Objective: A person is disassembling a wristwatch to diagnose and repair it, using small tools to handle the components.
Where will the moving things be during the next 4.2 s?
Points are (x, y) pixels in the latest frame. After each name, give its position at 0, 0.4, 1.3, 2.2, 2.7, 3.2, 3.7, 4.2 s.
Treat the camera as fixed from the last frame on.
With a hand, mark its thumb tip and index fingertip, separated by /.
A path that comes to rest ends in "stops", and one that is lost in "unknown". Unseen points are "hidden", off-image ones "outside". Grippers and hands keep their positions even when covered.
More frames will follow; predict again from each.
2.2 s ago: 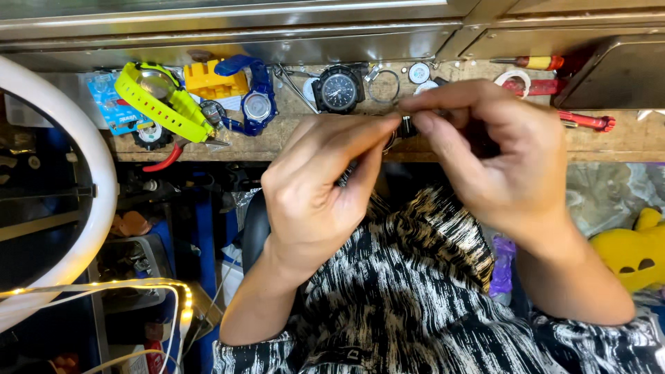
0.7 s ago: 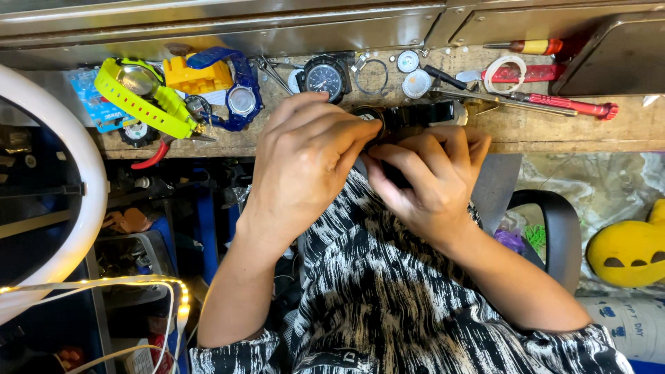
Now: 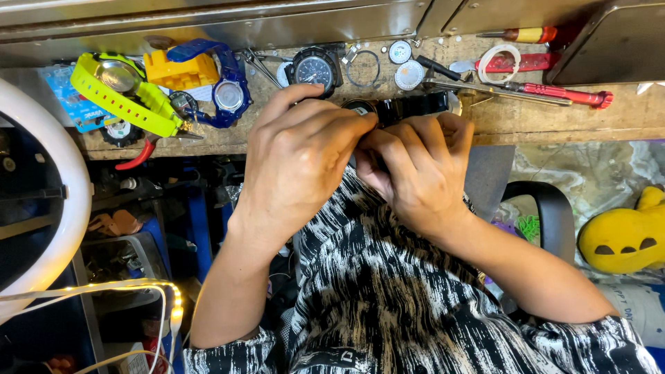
gold watch case with black band: (361, 113) (358, 114) (356, 113) (358, 114) (358, 114) (360, 114) (365, 115) (375, 123)
watch movement with black dial: (359, 112) (358, 113) (355, 114) (357, 114) (358, 113) (360, 113) (364, 113) (373, 123)
left hand: (358, 126)/(373, 118) (360, 126)/(371, 117) (355, 129)/(359, 129) (354, 131)/(363, 135) (352, 129)/(363, 134) (350, 130)/(360, 137) (362, 127)/(371, 133) (355, 124)/(362, 134)
right hand: (362, 138)/(375, 140) (362, 147)/(375, 143) (361, 145)/(374, 143) (364, 145)/(380, 141) (363, 152)/(381, 137) (360, 156)/(380, 142) (370, 156)/(390, 153) (476, 137)/(495, 128)

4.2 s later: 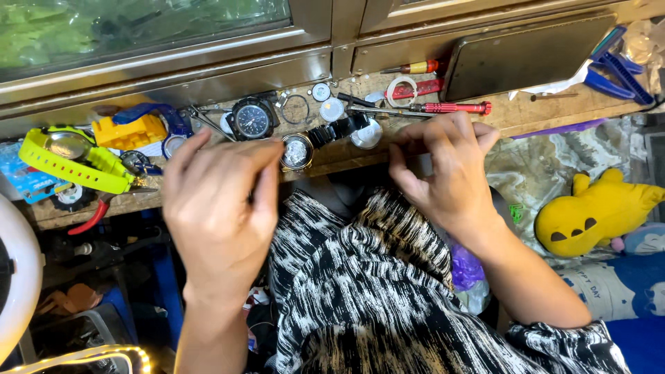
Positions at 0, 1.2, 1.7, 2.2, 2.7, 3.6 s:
gold watch case with black band: (296, 152) (277, 158) (284, 128) (292, 134) (295, 135) (288, 115)
watch movement with black dial: (296, 152) (277, 158) (284, 130) hidden hidden (313, 148)
left hand: (280, 155)/(287, 162) (259, 184)/(205, 154) (261, 163)/(254, 165) (273, 167)/(270, 135) (281, 158)/(278, 139) (265, 129)/(266, 115)
right hand: (394, 153)/(405, 143) (308, 165)/(292, 134) (313, 139)/(311, 114) (315, 134)/(316, 123) (309, 136)/(312, 134) (332, 160)/(330, 157)

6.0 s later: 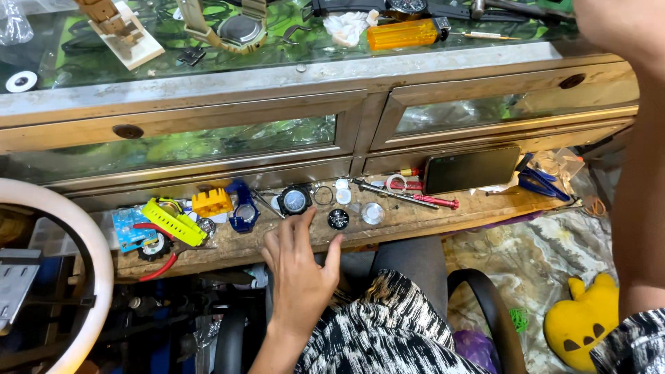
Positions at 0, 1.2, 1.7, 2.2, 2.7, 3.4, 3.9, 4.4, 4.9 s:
watch movement with black dial: (338, 219) (337, 221) (331, 214) (328, 212) (342, 218) (354, 243) (349, 243) (348, 247) (349, 251)
watch stem with black crown: hidden hidden (392, 208) (391, 205) (401, 198) (388, 239) (379, 242) (380, 243) (381, 251)
left hand: (340, 240)/(315, 210) (343, 233)/(327, 210) (336, 226)/(327, 207) (317, 216)/(333, 200) (343, 230)/(346, 205) (357, 257)/(359, 223) (352, 258)/(358, 225) (353, 257)/(359, 236) (356, 259)/(364, 238)

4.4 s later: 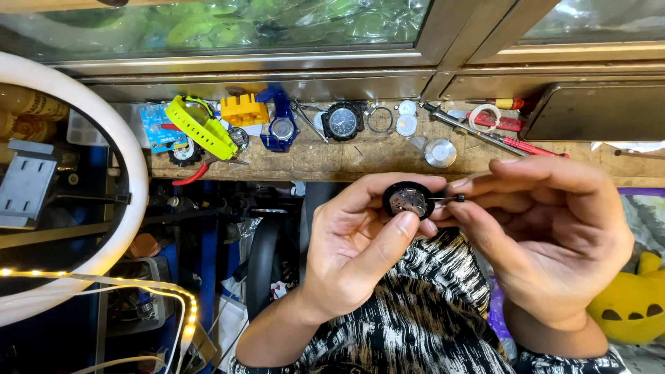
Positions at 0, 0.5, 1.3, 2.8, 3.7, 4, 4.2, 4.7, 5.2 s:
watch movement with black dial: (407, 202) (408, 207) (401, 199) (406, 240) (408, 231) (417, 226) (421, 222) (428, 205) (431, 193)
watch stem with black crown: (451, 198) (451, 212) (512, 174) (449, 245) (431, 231) (442, 221) (446, 218) (450, 201) (451, 188)
left hand: (412, 219)/(427, 188) (416, 223)/(433, 192) (410, 218)/(422, 179) (417, 245)/(417, 233) (413, 236)/(421, 223) (423, 235)/(434, 210) (428, 237)/(439, 202) (434, 221)/(449, 184) (430, 210)/(449, 171)
right hand: (455, 206)/(508, 165) (457, 225)/(501, 191) (505, 182)/(538, 167) (493, 288)/(496, 269) (443, 267)/(437, 242) (450, 235)/(469, 219) (457, 227)/(463, 217) (461, 211)/(468, 204) (459, 197)/(465, 191)

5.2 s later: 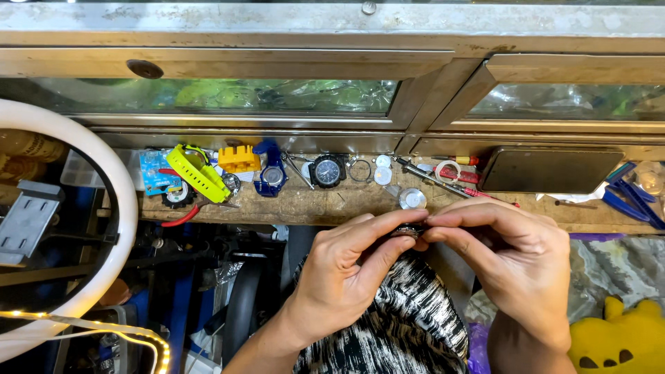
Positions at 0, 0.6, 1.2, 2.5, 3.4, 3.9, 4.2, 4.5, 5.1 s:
watch movement with black dial: (409, 230) (401, 230) (411, 235) (410, 212) (412, 212) (400, 201) (398, 204) (396, 203) (390, 198)
watch stem with black crown: (426, 226) (421, 227) (431, 235) hidden hidden hidden (415, 205) (414, 204) (409, 198)
left hand: (409, 243)/(423, 211) (406, 240)/(420, 209) (413, 245)/(429, 211) (409, 226)/(413, 200) (416, 247)/(407, 184) (402, 226)/(392, 182) (396, 223)/(391, 186) (395, 221)/(390, 182) (382, 216)/(383, 182)
right hand: (433, 234)/(437, 229) (434, 239)/(440, 226) (440, 240)/(445, 230) (427, 227)/(433, 197) (434, 214)/(434, 213) (420, 211)/(421, 199) (418, 213)/(423, 199) (415, 211)/(420, 202) (410, 206)/(414, 199)

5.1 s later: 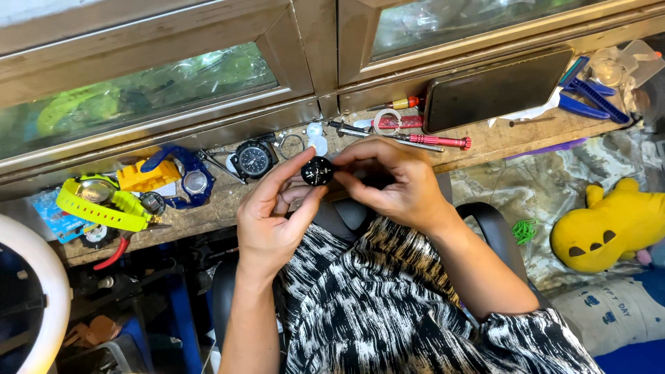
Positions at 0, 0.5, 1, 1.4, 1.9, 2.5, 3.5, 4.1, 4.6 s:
left hand: (318, 192)/(306, 155) (318, 187)/(301, 145) (314, 180)/(294, 147) stops
right hand: (338, 177)/(340, 168) (329, 166)/(330, 157) (323, 171)/(325, 157) (328, 166)/(329, 158) (329, 167)/(330, 159) (332, 166)/(335, 158) stops

